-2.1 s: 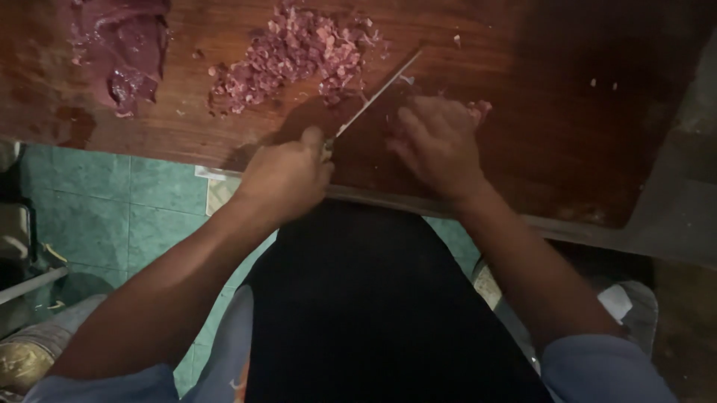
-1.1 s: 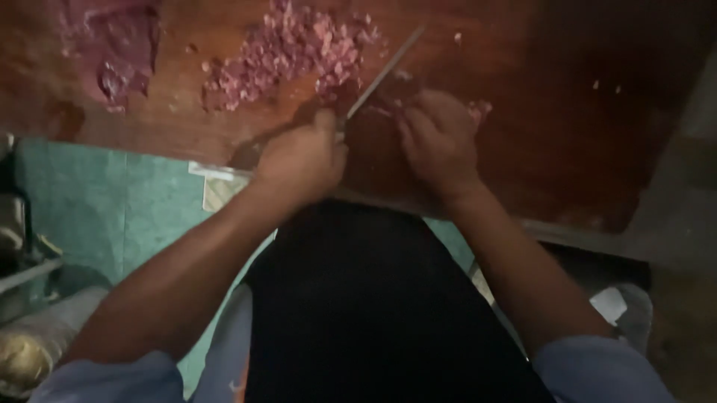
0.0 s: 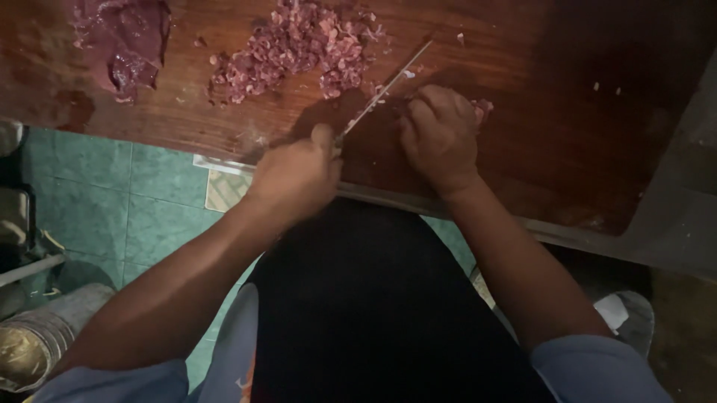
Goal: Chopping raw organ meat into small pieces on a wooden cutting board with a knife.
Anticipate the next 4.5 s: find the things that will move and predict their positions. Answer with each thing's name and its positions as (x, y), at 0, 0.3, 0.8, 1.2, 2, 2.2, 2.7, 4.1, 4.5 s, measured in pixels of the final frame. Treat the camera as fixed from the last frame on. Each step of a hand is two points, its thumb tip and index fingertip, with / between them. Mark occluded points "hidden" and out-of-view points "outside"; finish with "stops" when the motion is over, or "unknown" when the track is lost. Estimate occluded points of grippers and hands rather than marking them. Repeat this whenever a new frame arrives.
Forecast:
kitchen knife: (379, 95) (398, 107) (423, 86) (343, 46) (377, 98) (408, 62) (380, 93) (382, 71) (421, 67)
small clump of raw meat strips: (408, 112) (414, 112) (412, 107) (414, 109) (394, 103) (394, 102) (393, 100) (400, 108) (399, 111)
left hand: (335, 160)/(317, 146) (349, 171)/(335, 156) (375, 145)/(370, 138) (318, 122)/(296, 112) (333, 157)/(328, 147) (361, 124)/(356, 116) (332, 156)/(325, 146) (344, 138)/(329, 126) (367, 140)/(360, 131)
right hand: (401, 112)/(410, 99) (411, 116)/(419, 110) (420, 105)/(418, 108) (406, 114)/(418, 86) (384, 105)/(391, 95) (387, 103)/(393, 95) (382, 102)/(390, 84) (392, 111)/(399, 98) (401, 112)/(404, 103)

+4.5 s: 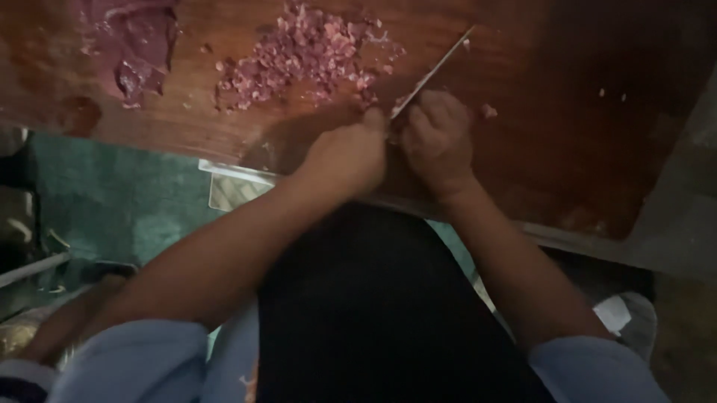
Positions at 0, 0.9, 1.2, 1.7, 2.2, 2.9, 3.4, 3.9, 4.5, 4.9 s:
kitchen knife: (426, 79) (369, 89) (393, 125) (420, 97) (410, 100) (353, 85) (386, 111) (400, 59) (410, 89) (372, 94)
left hand: (372, 151)/(366, 142) (334, 163)/(316, 147) (346, 187)/(333, 170) (371, 159)/(365, 151) (355, 166)/(353, 156) (314, 149)/(304, 131) (335, 173)/(326, 158) (353, 129)/(342, 109) (360, 151)/(354, 143) (337, 142)/(324, 132)
right hand: (405, 122)/(408, 113) (400, 133)/(408, 121) (403, 132)/(406, 125) (412, 125)/(412, 124) (408, 128)/(407, 124) (405, 111)/(402, 113) (393, 113)/(398, 113) (391, 121)/(403, 111) (396, 114)/(401, 118) (391, 123)/(404, 121)

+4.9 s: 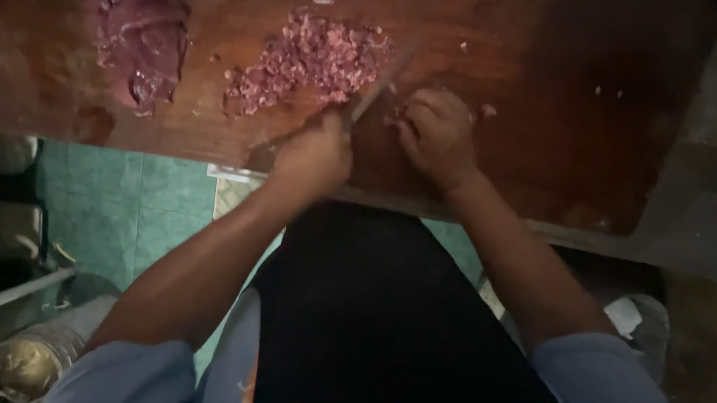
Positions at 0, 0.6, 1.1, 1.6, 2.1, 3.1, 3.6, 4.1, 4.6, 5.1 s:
kitchen knife: (376, 90) (399, 111) (430, 73) (387, 73) (420, 92) (418, 109) (445, 82) (362, 55) (398, 95) (426, 96)
small clump of raw meat strips: (401, 115) (409, 110) (411, 111) (413, 112) (417, 116) (425, 125) (430, 104) (430, 130) (417, 117) (418, 110)
left hand: (343, 137)/(330, 128) (355, 173)/(348, 163) (384, 140)/(369, 120) (353, 142)/(341, 129) (379, 156)/(371, 147) (362, 172)/(355, 155) (391, 141)/(383, 133) (331, 105)/(322, 98) (345, 159)/(335, 142) (380, 150)/(369, 146)
right hand: (395, 117)/(408, 115) (400, 116)/(406, 122) (403, 114)/(412, 121) (409, 113)/(416, 113) (410, 120)/(413, 120) (416, 122)/(428, 116) (423, 116)/(420, 114) (420, 164)/(453, 96) (408, 129)/(415, 117) (407, 123)/(408, 119)

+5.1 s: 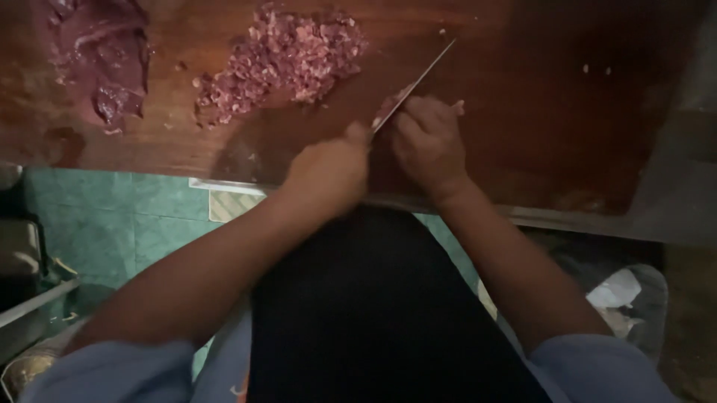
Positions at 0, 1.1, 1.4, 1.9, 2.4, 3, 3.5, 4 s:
kitchen knife: (408, 92) (405, 103) (384, 88) (430, 85) (402, 126) (450, 78) (380, 70) (339, 118)
small clump of raw meat strips: (401, 105) (393, 110) (403, 123) (406, 116) (407, 131) (401, 125) (395, 121) (380, 109)
left hand: (364, 151)/(353, 147) (358, 170)/(352, 160) (337, 162)/(327, 144) (381, 151)/(374, 140) (354, 187)/(347, 178) (394, 134)/(387, 121) (336, 134)/(332, 124) (277, 178)/(280, 167)
right hand: (391, 120)/(391, 116) (399, 124)/(403, 122) (397, 128)/(409, 123) (412, 122)/(412, 128) (401, 125)/(411, 125) (415, 135)/(418, 135) (393, 128)/(406, 120) (382, 108)/(394, 118)

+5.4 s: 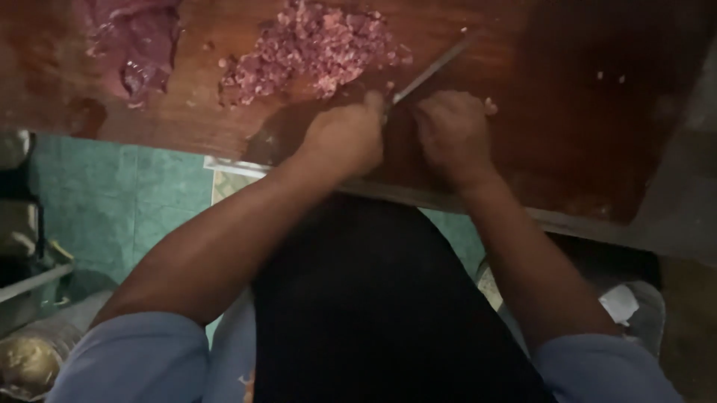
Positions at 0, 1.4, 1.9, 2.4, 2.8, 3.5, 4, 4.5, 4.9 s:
kitchen knife: (423, 76) (375, 68) (370, 59) (383, 73) (395, 75) (397, 101) (413, 80) (381, 91) (372, 74)
left hand: (372, 126)/(369, 114) (336, 141)/(321, 126) (331, 130)/(317, 121) (336, 138)/(326, 126) (333, 135)/(344, 114) (341, 160)/(335, 151) (361, 136)/(356, 130) (324, 141)/(322, 134) (311, 138)/(311, 129)
right hand: (420, 109)/(419, 110) (397, 104)/(404, 94) (400, 61)/(401, 51) (414, 67)/(419, 72) (420, 72)/(416, 63) (398, 106)/(405, 95) (405, 103)/(408, 106) (400, 109)/(402, 110) (399, 101)/(401, 112)

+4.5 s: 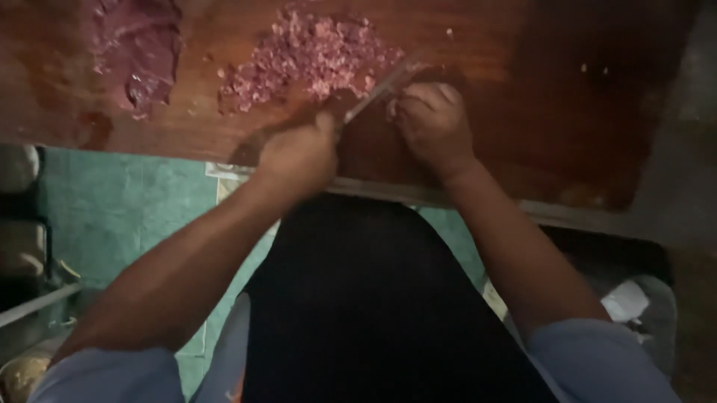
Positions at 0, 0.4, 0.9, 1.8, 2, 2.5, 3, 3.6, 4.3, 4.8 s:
kitchen knife: (376, 92) (367, 75) (416, 43) (412, 44) (387, 65) (409, 87) (390, 114) (375, 54) (408, 43) (400, 78)
small clump of raw meat strips: (397, 105) (396, 104) (396, 106) (395, 109) (395, 108) (391, 108) (395, 111) (401, 116) (418, 125) (406, 118)
left hand: (324, 141)/(321, 134) (310, 137)/(310, 129) (364, 107)/(366, 93) (365, 108)/(363, 95) (339, 137)/(328, 125) (356, 139)/(352, 135) (335, 171)/(330, 161) (340, 122)/(327, 112) (368, 103)/(367, 91) (350, 149)/(338, 135)
right hand: (395, 107)/(397, 108) (392, 98)/(396, 110) (390, 90)/(394, 93) (409, 86)/(407, 92) (383, 119)/(400, 105) (390, 116)/(396, 120) (403, 114)/(406, 115) (407, 100)/(410, 88) (403, 49)/(412, 66) (405, 130)/(410, 113)

